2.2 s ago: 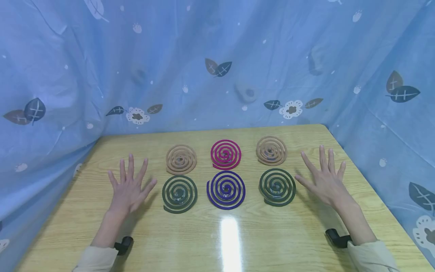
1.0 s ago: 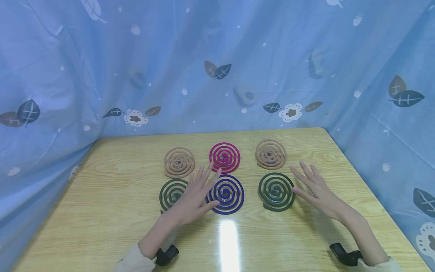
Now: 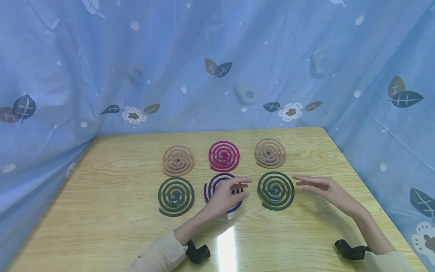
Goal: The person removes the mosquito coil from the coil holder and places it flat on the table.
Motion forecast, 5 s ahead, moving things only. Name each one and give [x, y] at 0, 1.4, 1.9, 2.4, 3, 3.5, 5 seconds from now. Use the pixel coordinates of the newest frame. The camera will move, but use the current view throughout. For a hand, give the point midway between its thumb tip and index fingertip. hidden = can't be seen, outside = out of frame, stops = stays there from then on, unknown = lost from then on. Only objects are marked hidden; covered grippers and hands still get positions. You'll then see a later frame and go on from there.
dark green mosquito coil: [275, 190] [275, 190] [279, 190] [281, 191] stops
left hand: [252, 188] [264, 189] [265, 189] [268, 190] [268, 191] [269, 191] [273, 189]
right hand: [303, 182] [298, 186] [297, 185] [300, 188] [300, 190] [299, 190] [303, 190]

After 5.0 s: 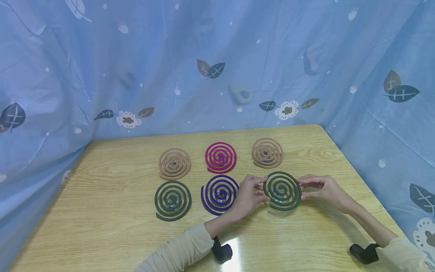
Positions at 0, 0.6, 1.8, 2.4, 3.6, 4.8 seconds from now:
dark green mosquito coil: [282, 190] [289, 197] [303, 203] [309, 205] [318, 206] [316, 205]
left hand: [270, 190] [277, 196] [292, 204] [297, 205] [306, 207] [304, 207]
right hand: [302, 190] [306, 193] [322, 201] [330, 203] [336, 204] [334, 205]

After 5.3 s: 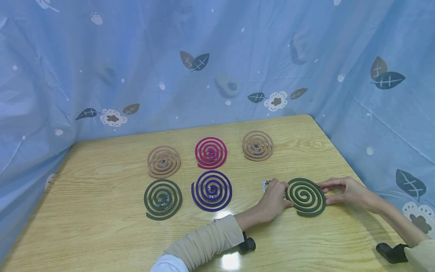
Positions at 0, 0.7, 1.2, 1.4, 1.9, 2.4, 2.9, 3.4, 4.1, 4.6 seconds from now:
left hand: [295, 200] [293, 198] [293, 199] [292, 196] [299, 180] [280, 158] [264, 145] [253, 143] [247, 147] [247, 147]
right hand: [324, 195] [323, 195] [323, 194] [323, 193] [322, 176] [310, 167] [298, 157] [286, 149] [278, 145] [277, 143]

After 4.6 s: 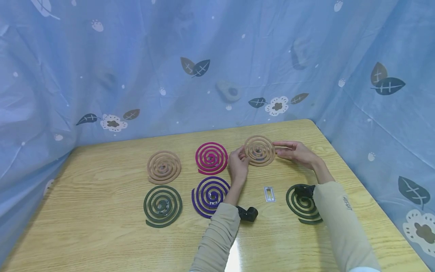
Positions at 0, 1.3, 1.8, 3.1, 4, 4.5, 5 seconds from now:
tan mosquito coil: [260, 150] [263, 151] [268, 151] [276, 155] [286, 156] stops
left hand: [248, 152] [252, 152] [257, 151] [266, 157] [275, 157] stops
right hand: [278, 148] [280, 148] [285, 149] [293, 155] [305, 156] stops

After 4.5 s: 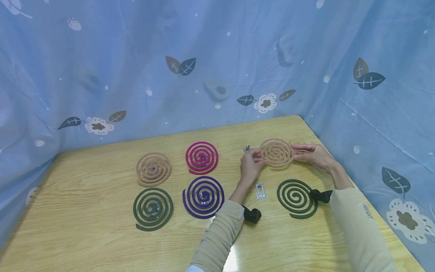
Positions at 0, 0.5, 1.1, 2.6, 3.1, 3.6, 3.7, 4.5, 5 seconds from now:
left hand: [267, 156] [267, 156] [267, 159] [266, 157] [268, 155] [281, 159] [282, 161] [249, 184] [207, 200]
right hand: [294, 152] [295, 153] [295, 155] [293, 155] [295, 151] [295, 155] [294, 157] [270, 184] [250, 197]

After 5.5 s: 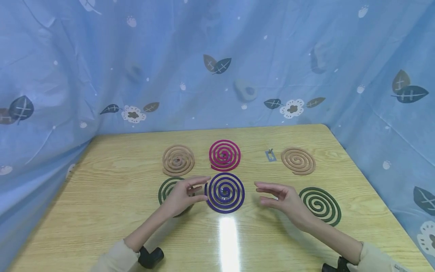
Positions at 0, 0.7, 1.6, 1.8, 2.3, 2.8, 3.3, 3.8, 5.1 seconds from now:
purple mosquito coil: [225, 193] [225, 193] [225, 195] [226, 194] [228, 191] [231, 199] [234, 199] [238, 197] [245, 197]
left hand: [210, 189] [214, 189] [214, 188] [214, 188] [214, 188] [215, 197] [218, 196] [222, 195] [231, 197]
right hand: [260, 194] [252, 196] [248, 198] [248, 197] [250, 190] [247, 198] [248, 200] [255, 194] [264, 196]

